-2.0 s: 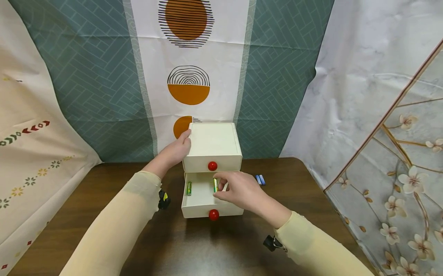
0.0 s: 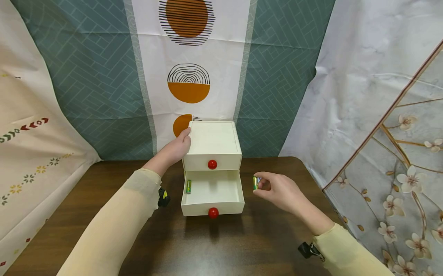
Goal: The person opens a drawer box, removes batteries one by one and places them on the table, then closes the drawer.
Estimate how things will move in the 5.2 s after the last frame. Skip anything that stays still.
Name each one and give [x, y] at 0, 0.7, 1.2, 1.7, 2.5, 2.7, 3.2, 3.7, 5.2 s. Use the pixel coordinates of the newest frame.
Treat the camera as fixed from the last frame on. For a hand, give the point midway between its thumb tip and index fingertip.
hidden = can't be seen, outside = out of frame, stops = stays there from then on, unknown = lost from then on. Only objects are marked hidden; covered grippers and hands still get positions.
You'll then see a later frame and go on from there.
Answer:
green battery: [255, 183] [263, 188] [267, 194] [264, 196] stops
right hand: [252, 185] [260, 189] [263, 196] [261, 198] [261, 196] [260, 193] [260, 193] [260, 193] [261, 187]

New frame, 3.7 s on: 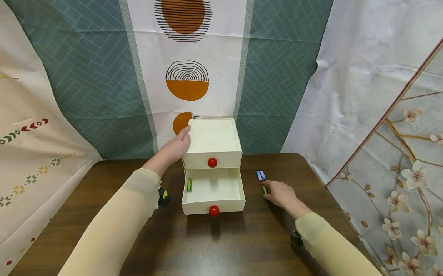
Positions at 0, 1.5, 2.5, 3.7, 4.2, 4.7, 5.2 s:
right hand: [262, 191] [262, 185] [249, 174] [219, 180] [207, 183] [202, 183] [199, 184]

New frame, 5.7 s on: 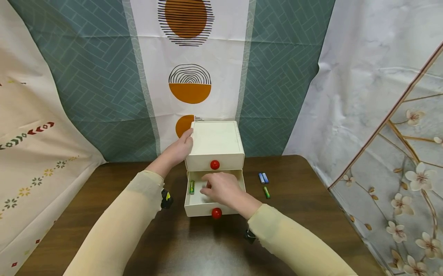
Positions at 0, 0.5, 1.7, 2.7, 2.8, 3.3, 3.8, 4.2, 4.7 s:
right hand: [199, 186] [195, 188] [193, 192] [192, 194] [192, 194] [192, 195] [194, 194] [194, 191] [196, 190]

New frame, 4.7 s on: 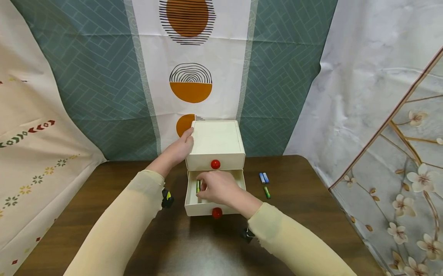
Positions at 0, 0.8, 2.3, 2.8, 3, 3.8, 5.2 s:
green battery: [198, 186] [203, 186] [229, 183] [243, 180] [247, 181] [267, 180] [274, 192]
right hand: [196, 189] [202, 192] [229, 188] [240, 183] [245, 183] [265, 182] [272, 193]

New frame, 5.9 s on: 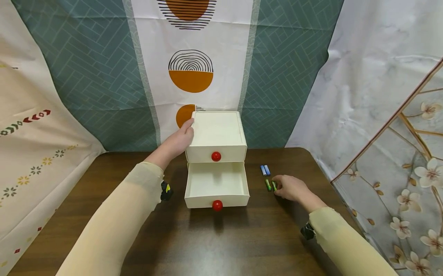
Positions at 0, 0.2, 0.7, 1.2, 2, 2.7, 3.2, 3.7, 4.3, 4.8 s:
right hand: [272, 187] [272, 186] [271, 186] [272, 186] [268, 183] [259, 184] [254, 187] [248, 191] [238, 200] [228, 207]

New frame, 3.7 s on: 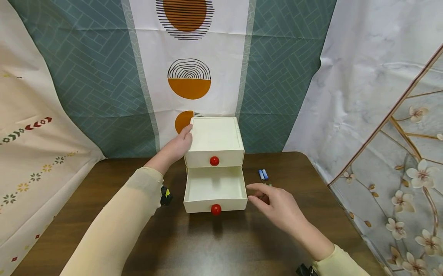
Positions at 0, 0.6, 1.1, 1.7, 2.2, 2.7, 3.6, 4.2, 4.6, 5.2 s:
white drawer with red knob: [215, 192] [215, 192] [215, 192] [215, 192] [215, 192] [216, 192] [215, 189] [215, 185] [215, 181] [215, 178]
right hand: [246, 194] [236, 203] [226, 210] [216, 214] [213, 215] [212, 214] [212, 209] [211, 201] [211, 194] [210, 186]

